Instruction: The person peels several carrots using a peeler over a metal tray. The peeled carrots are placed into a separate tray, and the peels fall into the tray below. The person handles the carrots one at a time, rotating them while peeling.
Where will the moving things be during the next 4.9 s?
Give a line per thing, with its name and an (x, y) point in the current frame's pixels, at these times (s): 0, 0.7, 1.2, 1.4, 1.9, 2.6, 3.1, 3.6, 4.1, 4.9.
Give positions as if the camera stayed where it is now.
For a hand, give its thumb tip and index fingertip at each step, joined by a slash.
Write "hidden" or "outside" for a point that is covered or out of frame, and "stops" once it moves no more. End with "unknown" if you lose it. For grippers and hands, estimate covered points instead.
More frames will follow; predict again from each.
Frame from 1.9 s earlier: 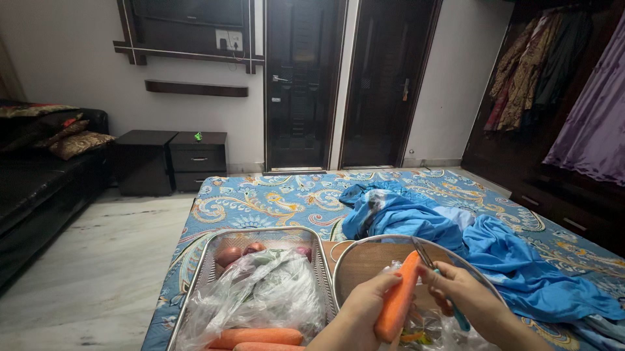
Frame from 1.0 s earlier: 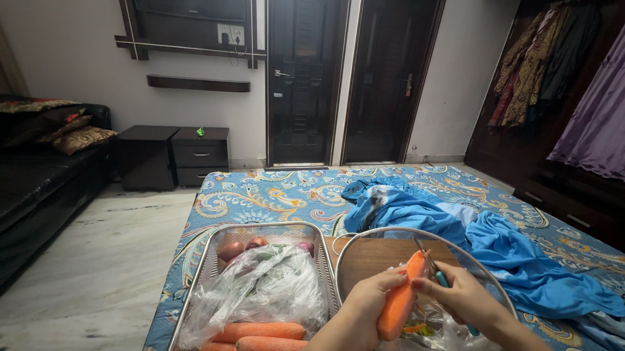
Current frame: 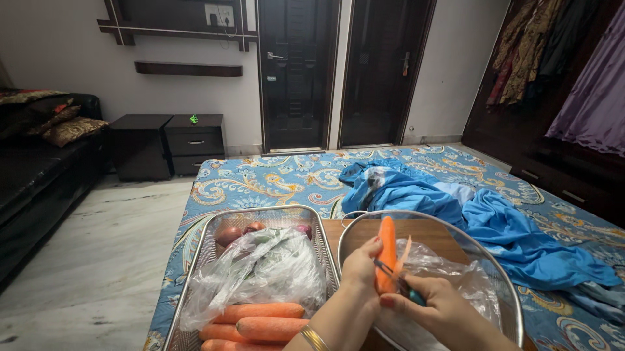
large orange carrot: (387, 255) (395, 275) (401, 278) (399, 279) (395, 273) (382, 257) (383, 252) (382, 256) (381, 256) (372, 247)
teal-handled peeler: (408, 291) (444, 269) (444, 259) (442, 259) (426, 273) (409, 298) (410, 251) (416, 243) (417, 245) (395, 285)
left hand: (376, 240)/(386, 231) (397, 256)/(403, 253) (399, 260)/(411, 256) (397, 259)/(410, 260) (392, 252)/(407, 253) (370, 245)/(382, 238) (376, 237)/(388, 234) (377, 241)/(391, 251) (378, 240)/(389, 247) (361, 233)/(374, 233)
right hand: (388, 300)/(385, 296) (438, 246)/(436, 277) (420, 256)/(436, 272) (419, 258)/(433, 273) (399, 281)/(402, 271) (387, 302)/(380, 296) (408, 233)/(419, 267) (394, 251)/(400, 248) (392, 254)/(397, 245) (377, 286)/(376, 291)

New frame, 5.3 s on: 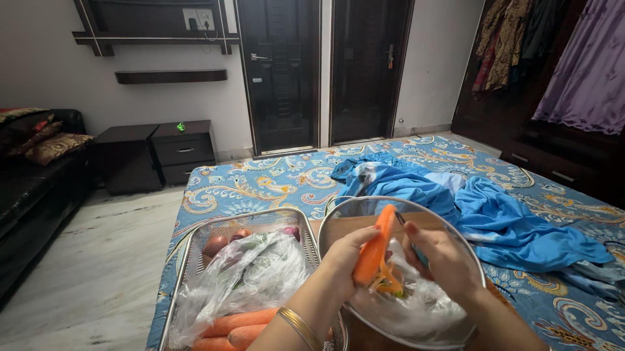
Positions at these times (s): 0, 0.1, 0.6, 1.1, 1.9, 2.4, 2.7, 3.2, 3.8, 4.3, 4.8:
large orange carrot: (374, 246) (378, 247) (377, 250) (376, 259) (357, 244) (347, 239) (354, 242) (367, 247) (362, 248) (380, 265) (373, 252)
teal-handled peeler: (414, 245) (412, 238) (415, 235) (412, 239) (379, 284) (413, 282) (420, 273) (441, 233) (421, 228) (416, 235) (398, 265)
left hand: (374, 231)/(385, 234) (379, 233)/(387, 228) (376, 233)/(386, 235) (374, 241)/(383, 238) (345, 229)/(359, 228) (333, 224)/(347, 224) (342, 225)/(356, 228) (362, 227)/(375, 235) (356, 229)/(366, 230) (380, 242)/(392, 238) (366, 230)/(377, 222)
right hand: (407, 231)/(410, 259) (390, 251)/(399, 239) (392, 240)/(400, 241) (387, 250)/(394, 241) (360, 292)/(362, 282) (392, 250)/(426, 290) (397, 259)/(423, 292) (424, 269)/(441, 247) (409, 238)/(409, 231) (390, 248)/(399, 244) (378, 299)/(383, 271)

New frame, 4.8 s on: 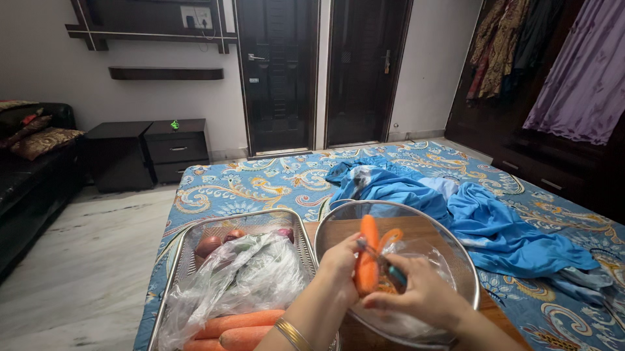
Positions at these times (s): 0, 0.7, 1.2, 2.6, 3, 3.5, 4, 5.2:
large orange carrot: (367, 256) (375, 269) (361, 254) (354, 250) (366, 262) (367, 262) (353, 251) (354, 251)
teal-handled peeler: (392, 270) (408, 240) (385, 269) (377, 277) (396, 250) (392, 257) (378, 287) (378, 290)
left hand: (361, 235)/(372, 227) (375, 244)/(383, 251) (353, 233)/(365, 231) (343, 232)/(351, 229) (357, 239)/(370, 241) (363, 238)/(377, 241) (339, 233)/(350, 233) (344, 233)/(360, 239)
right hand: (371, 304)/(376, 276) (383, 248)/(394, 253) (363, 291)/(368, 278) (359, 288)/(365, 289) (374, 260)/(380, 257) (370, 274)/(377, 260) (365, 295)/(365, 300) (360, 297)/(356, 295)

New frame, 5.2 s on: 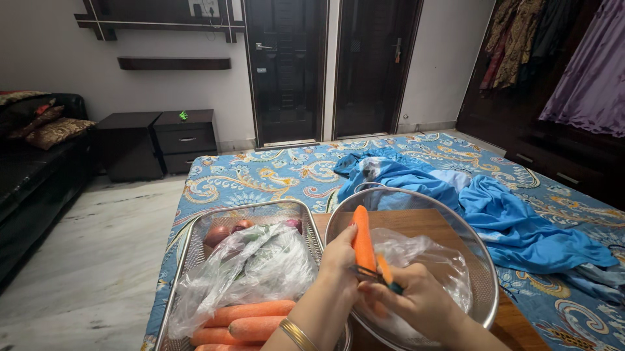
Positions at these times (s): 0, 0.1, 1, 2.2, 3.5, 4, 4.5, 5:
large orange carrot: (363, 244) (365, 247) (374, 255) (350, 236) (259, 290) (263, 279) (261, 296) (261, 296)
slender orange carrot: (252, 312) (252, 312) (252, 312) (252, 312) (252, 312) (275, 313) (373, 247) (370, 257)
teal-handled peeler: (389, 284) (395, 270) (400, 265) (415, 247) (414, 259) (410, 251) (411, 235) (416, 230)
left hand: (353, 225)/(369, 231) (354, 226)/(372, 231) (366, 232)/(383, 237) (337, 216)/(355, 215) (254, 296)/(288, 291) (280, 306)/(277, 303) (366, 192)/(380, 204) (402, 241)/(382, 225)
right hand: (370, 290)/(365, 288) (382, 273)/(370, 280) (378, 292)/(375, 255) (404, 239)/(420, 262) (398, 266)/(414, 264) (406, 251)/(409, 257) (413, 242)/(408, 246) (419, 239)/(411, 236)

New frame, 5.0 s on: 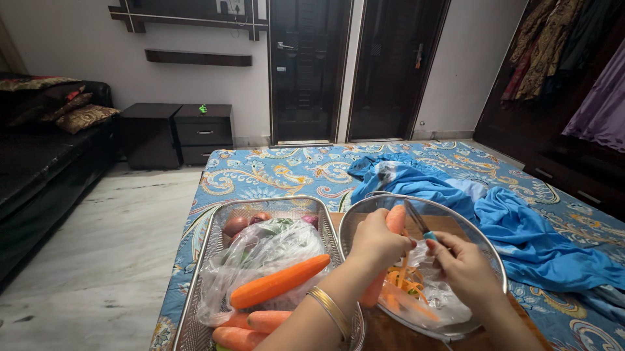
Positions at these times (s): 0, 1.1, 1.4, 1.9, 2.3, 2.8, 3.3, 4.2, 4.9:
slender orange carrot: (384, 255) (396, 262) (394, 262) (383, 242) (385, 254) (386, 271) (395, 271) (389, 258) (393, 259)
teal-handled peeler: (429, 235) (435, 241) (433, 245) (409, 270) (428, 272) (438, 282) (433, 258) (425, 274) (421, 275)
left hand: (415, 243)/(395, 227) (402, 228)/(415, 243) (399, 228)/(411, 241) (366, 216)/(381, 219) (371, 225)/(390, 233) (373, 237)/(384, 243) (389, 240)/(404, 250) (376, 236)/(390, 239) (377, 234)/(391, 238)
right hand: (431, 243)/(422, 240) (406, 245)/(415, 246) (402, 248)/(408, 245) (389, 272)/(380, 277) (414, 251)/(415, 282) (414, 276)/(426, 293) (402, 272)/(418, 264) (420, 266)/(415, 291) (403, 299)/(398, 285)

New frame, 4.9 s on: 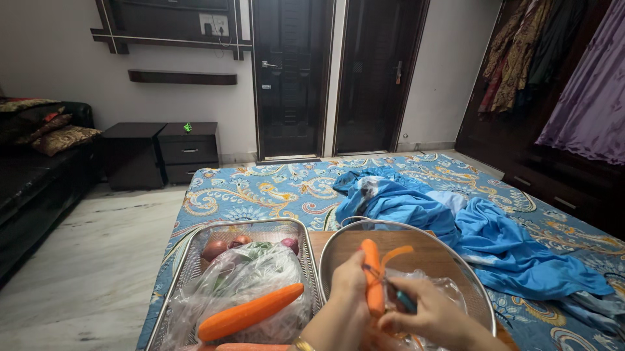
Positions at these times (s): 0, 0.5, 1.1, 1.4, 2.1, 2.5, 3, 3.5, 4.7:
slender orange carrot: (373, 278) (381, 281) (370, 275) (370, 272) (377, 267) (382, 259) (385, 270) (382, 269) (371, 267)
teal-handled peeler: (400, 295) (410, 271) (396, 296) (402, 283) (400, 293) (414, 278) (417, 262) (407, 272) (396, 308)
left hand: (359, 251)/(374, 254) (369, 251)/(385, 257) (357, 252)/(366, 247) (357, 250)/(368, 246) (368, 243)/(379, 242) (374, 235)/(388, 242) (383, 246)/(398, 254) (377, 244)/(393, 249) (365, 242)/(378, 247)
right hand: (382, 322)/(379, 306) (400, 278)/(406, 287) (375, 319)/(383, 309) (394, 285)/(384, 298) (375, 315)/(390, 304) (408, 252)/(411, 286) (387, 275)/(402, 259) (380, 293)/(384, 271) (375, 314)/(371, 313)

